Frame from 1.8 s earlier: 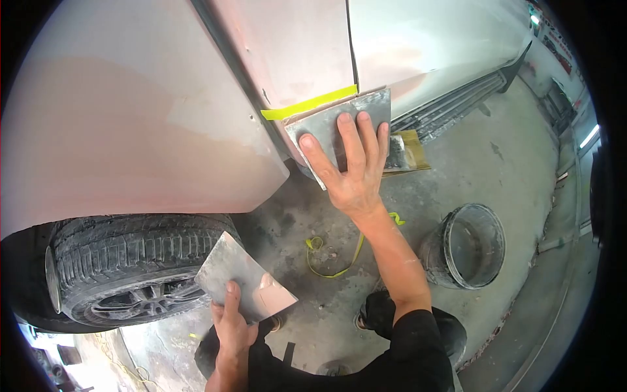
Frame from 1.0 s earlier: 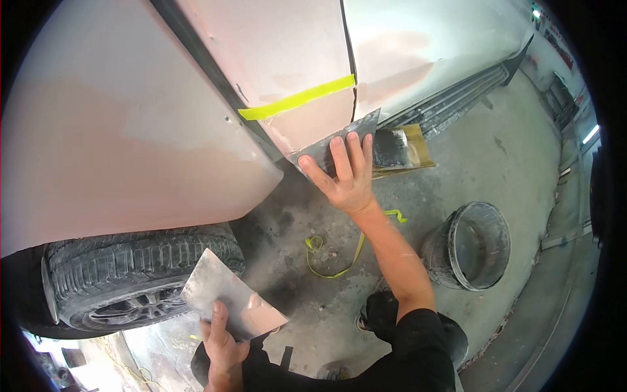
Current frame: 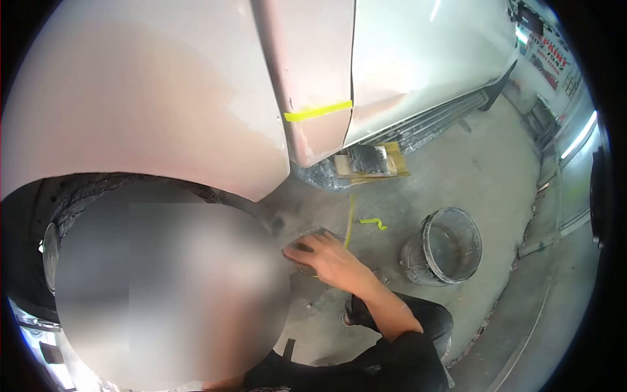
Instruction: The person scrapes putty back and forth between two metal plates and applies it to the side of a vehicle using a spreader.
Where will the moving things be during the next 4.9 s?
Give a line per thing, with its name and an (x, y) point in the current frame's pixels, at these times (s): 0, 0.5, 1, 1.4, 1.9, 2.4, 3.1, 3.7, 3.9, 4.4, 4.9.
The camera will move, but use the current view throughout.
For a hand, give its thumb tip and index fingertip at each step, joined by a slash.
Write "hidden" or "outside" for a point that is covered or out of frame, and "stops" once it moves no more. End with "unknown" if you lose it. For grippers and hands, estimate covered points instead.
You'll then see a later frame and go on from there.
metal putty spreader plate: (313, 247) (355, 187) (336, 150) (329, 158) (344, 160) (342, 149) (346, 149) (347, 166) (343, 152) (346, 204) (368, 311)
metal putty spreader plate: (255, 269) (235, 268) (246, 269) (249, 267) (248, 265) (250, 265) (250, 265) (248, 268) (248, 266) (242, 264) (314, 303)
left hand: (214, 262)/(223, 250) (215, 269)/(223, 258) (222, 269)/(231, 259) (227, 269)/(235, 258) (229, 267)/(237, 257) (232, 266)/(239, 256) (231, 268)/(239, 256) (230, 269)/(239, 259) (232, 268)/(239, 257) (230, 264)/(237, 253) (312, 299)/(315, 287)
right hand: (316, 258)/(291, 248) (338, 207)/(346, 181) (308, 167)/(304, 141) (305, 172)/(296, 151) (322, 177)/(308, 157) (327, 160)/(300, 144) (332, 161)/(305, 141) (324, 184)/(310, 162) (316, 172)/(309, 145) (325, 226)/(322, 201) (365, 292)/(356, 290)

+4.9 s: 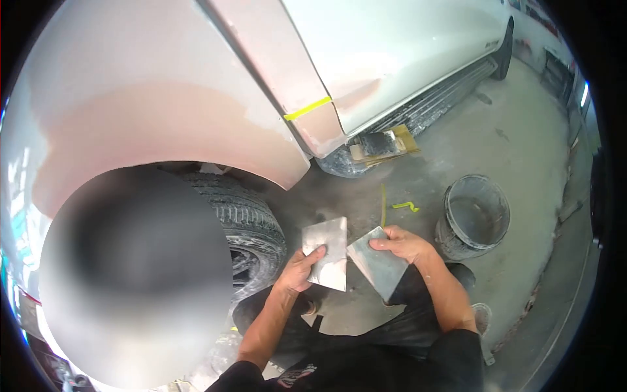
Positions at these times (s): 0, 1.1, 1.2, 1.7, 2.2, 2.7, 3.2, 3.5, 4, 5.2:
metal putty spreader plate: (378, 263) (402, 224) (402, 223) (405, 240) (365, 167) (354, 145) (353, 141) (349, 130) (353, 171) (360, 231)
metal putty spreader plate: (326, 253) (290, 255) (295, 244) (316, 233) (306, 218) (306, 212) (307, 212) (306, 213) (302, 225) (271, 239)
left hand: (322, 247)/(328, 241) (285, 252)/(286, 250) (292, 243)/(293, 242) (311, 228)/(323, 220) (300, 216)/(309, 215) (301, 207)/(311, 210) (302, 208)/(312, 211) (301, 210)/(311, 212) (293, 222)/(305, 222) (264, 238)/(272, 237)
right hand: (371, 243)/(366, 244) (410, 224)/(403, 221) (408, 226)/(403, 221) (406, 229)/(404, 223) (367, 164)/(375, 168) (352, 134)/(357, 134) (351, 129)/(355, 129) (345, 116)/(349, 114) (363, 184)/(369, 177) (368, 231)/(365, 229)

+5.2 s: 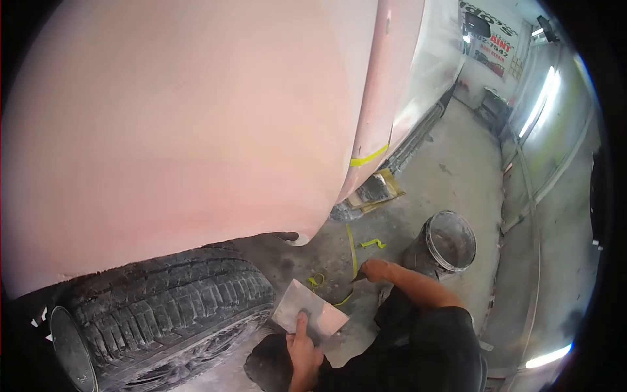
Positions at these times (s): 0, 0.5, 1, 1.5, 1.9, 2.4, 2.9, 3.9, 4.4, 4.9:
metal putty spreader plate: (360, 277) (356, 276) (356, 280) (381, 281) (400, 259) (441, 268) (417, 299) (406, 297) (406, 299) (408, 263)
metal putty spreader plate: (309, 313) (312, 310) (311, 315) (333, 326) (329, 338) (355, 310) (387, 272) (374, 325) (372, 297) (381, 306)
left hand: (301, 314)/(305, 310) (307, 313)/(308, 307) (309, 317)/(305, 312) (329, 326)/(324, 319) (324, 343)/(320, 332) (351, 321)/(343, 302) (390, 289)/(377, 280) (382, 320)/(377, 325) (375, 301)/(369, 292) (378, 307)/(376, 299)
right hand: (370, 277)/(363, 275) (366, 276)/(360, 276) (367, 280)/(357, 279) (390, 284)/(377, 282) (413, 254)/(403, 249) (446, 273)/(440, 265) (422, 310)/(421, 294) (408, 301)/(407, 288) (414, 275)/(398, 284) (416, 251)/(408, 252)

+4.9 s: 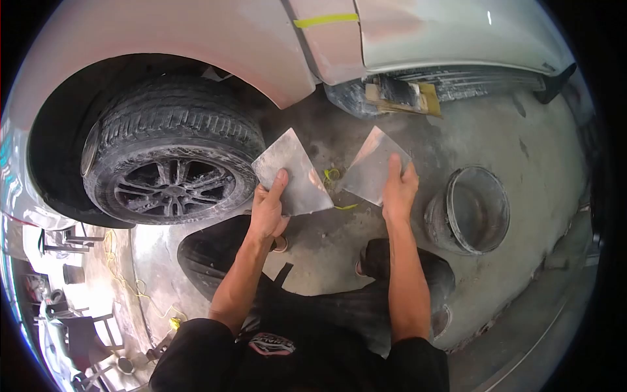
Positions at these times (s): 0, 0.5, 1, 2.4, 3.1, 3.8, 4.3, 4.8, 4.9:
metal putty spreader plate: (376, 167) (334, 187) (318, 174) (351, 185) (335, 210) (316, 225) (285, 211) (322, 179) (340, 185)
metal putty spreader plate: (291, 174) (261, 164) (296, 171) (332, 197) (306, 190) (277, 181) (297, 182) (293, 213) (292, 211)
left hand: (282, 170)/(291, 165) (243, 162)/(257, 152) (289, 172)/(301, 181) (326, 211)/(331, 195) (302, 198)/(300, 195) (273, 182)/(270, 185) (301, 191)/(314, 185) (290, 211)/(301, 218) (288, 203)/(297, 207)
right hand: (387, 156)/(387, 157) (346, 209)/(338, 191) (324, 192)/(320, 171) (361, 173)/(355, 175) (336, 199)/(349, 206) (330, 220)/(338, 221) (300, 235)/(287, 212) (327, 187)/(333, 175) (340, 180)/(344, 176)

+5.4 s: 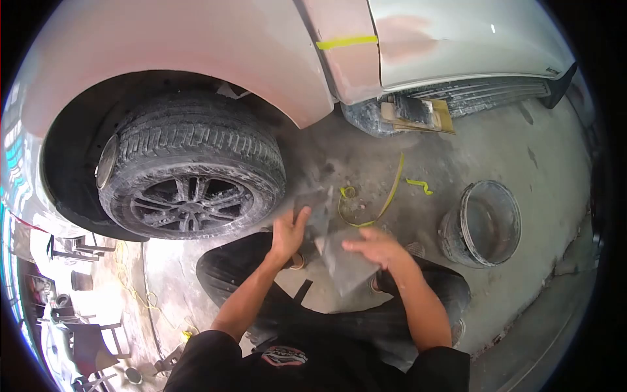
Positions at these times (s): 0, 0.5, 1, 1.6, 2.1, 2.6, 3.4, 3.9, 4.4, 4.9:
metal putty spreader plate: (348, 259) (341, 244) (324, 227) (362, 205) (363, 201) (366, 191) (327, 220) (349, 214) (380, 209) (435, 203)
metal putty spreader plate: (312, 212) (320, 199) (323, 200) (294, 220) (289, 215) (307, 200) (318, 195) (333, 210) (359, 220) (366, 113)
left hand: (307, 211)/(299, 222) (322, 206)/(318, 200) (322, 214)/(332, 217) (293, 220)/(298, 224) (278, 216)/(282, 207) (295, 204)/(299, 196) (298, 186)/(335, 181) (313, 205)/(337, 196) (352, 228)/(351, 216) (366, 114)/(335, 70)
right hand: (352, 233)/(358, 230) (342, 239)/(353, 241) (338, 246)/(337, 235) (383, 191)/(375, 193) (373, 191)/(373, 189) (371, 200)/(373, 187) (333, 233)/(330, 217) (350, 217)/(349, 204) (384, 199)/(386, 197) (447, 198)/(447, 194)

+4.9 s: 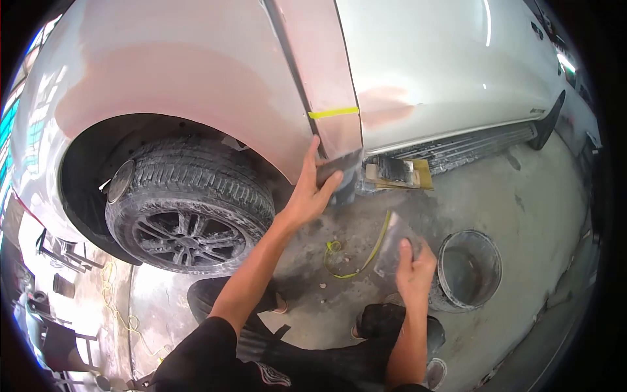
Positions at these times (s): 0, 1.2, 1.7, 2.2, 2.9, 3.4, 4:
metal putty spreader plate: (396, 247) (360, 260) (362, 252) (337, 259) (356, 260) (321, 290) (360, 248)
metal putty spreader plate: (339, 174) (342, 266) (343, 264) (306, 230) (359, 288) (294, 219) (340, 275)
left hand: (339, 175)/(318, 139) (346, 270)/(344, 257) (335, 274)/(342, 261) (305, 237)/(306, 232) (346, 296)/(354, 286) (297, 224)/(293, 222) (335, 285)/(338, 274)
right hand: (406, 243)/(408, 240) (368, 249)/(372, 245) (378, 239)/(371, 238) (340, 265)/(343, 258) (360, 242)/(343, 248) (320, 273)/(322, 267) (377, 243)/(375, 243)

